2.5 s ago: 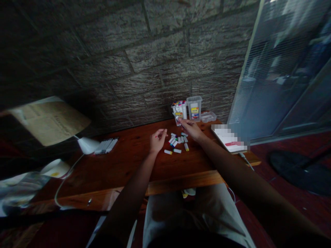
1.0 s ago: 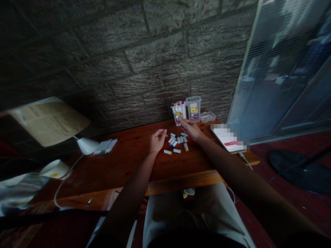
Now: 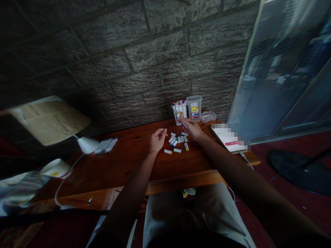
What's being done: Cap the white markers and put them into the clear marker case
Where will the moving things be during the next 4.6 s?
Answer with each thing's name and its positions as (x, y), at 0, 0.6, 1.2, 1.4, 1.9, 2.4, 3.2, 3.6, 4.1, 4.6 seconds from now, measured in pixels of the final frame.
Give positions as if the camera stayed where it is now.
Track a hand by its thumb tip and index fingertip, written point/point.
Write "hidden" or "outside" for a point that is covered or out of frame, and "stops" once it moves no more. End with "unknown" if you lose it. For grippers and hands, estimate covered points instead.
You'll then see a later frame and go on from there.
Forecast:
white uncapped marker: (183, 122) (183, 122) (183, 122) (183, 122) (183, 121) (183, 121) (181, 121) (175, 124) (169, 129) (169, 131)
right hand: (180, 117)/(177, 123) (181, 116)/(177, 122) (181, 116)/(178, 123) (181, 116)/(177, 123) (181, 116)/(177, 122) (182, 116)/(178, 122) (180, 118)/(177, 121) (175, 127)/(174, 122) (173, 132)/(170, 129) (173, 134)/(170, 133)

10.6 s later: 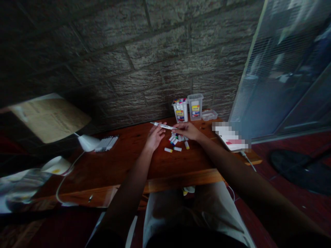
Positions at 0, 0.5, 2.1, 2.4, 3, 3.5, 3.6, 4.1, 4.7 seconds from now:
white uncapped marker: (164, 126) (164, 127) (160, 125) (164, 125) (169, 130) stops
left hand: (161, 125)/(162, 124) (162, 125)/(161, 126) (163, 128)/(163, 127) (166, 130)/(166, 128) (171, 132)/(171, 128) (171, 132)/(173, 133) (172, 132)/(173, 133) (171, 132)/(172, 136) (171, 132)/(171, 136)
right hand: (173, 132)/(172, 130) (173, 133)/(173, 131) (175, 124)/(175, 125) (175, 125)/(175, 127) (173, 129)/(173, 131) stops

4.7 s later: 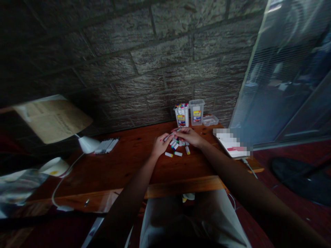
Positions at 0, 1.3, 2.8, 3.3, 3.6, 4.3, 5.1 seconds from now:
white uncapped marker: (172, 134) (173, 133) (175, 127) (174, 123) (167, 118) (171, 126) (175, 126)
left hand: (172, 136)/(172, 140) (173, 137)/(172, 130) (169, 133)/(168, 130) (168, 126)/(169, 126) (167, 127)/(170, 128) (167, 133)/(168, 128) (169, 131)/(173, 130)
right hand: (174, 133)/(172, 135) (175, 132)/(173, 130) (177, 127)/(177, 126) (176, 119)/(178, 123) (167, 116)/(168, 120) (170, 121)/(172, 128) (171, 120)/(173, 127)

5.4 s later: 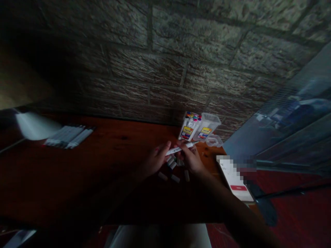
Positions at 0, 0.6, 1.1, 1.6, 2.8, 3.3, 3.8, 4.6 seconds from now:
white uncapped marker: (180, 148) (182, 154) (182, 153) (180, 150) (181, 148) (182, 149) (180, 147) (177, 140)
left hand: (173, 143)/(175, 154) (171, 147)/(169, 164) (170, 145)/(170, 161) (170, 141)/(167, 157) (174, 150)/(174, 149) (175, 154)/(177, 150) (177, 154)/(179, 148) (177, 160)/(174, 144)
right hand: (178, 141)/(177, 148) (180, 145)/(183, 154) (181, 145)/(180, 153) (179, 141)/(181, 151) (183, 142)/(183, 150) (179, 144)/(181, 149) (180, 139)/(180, 146) (177, 141)/(173, 143)

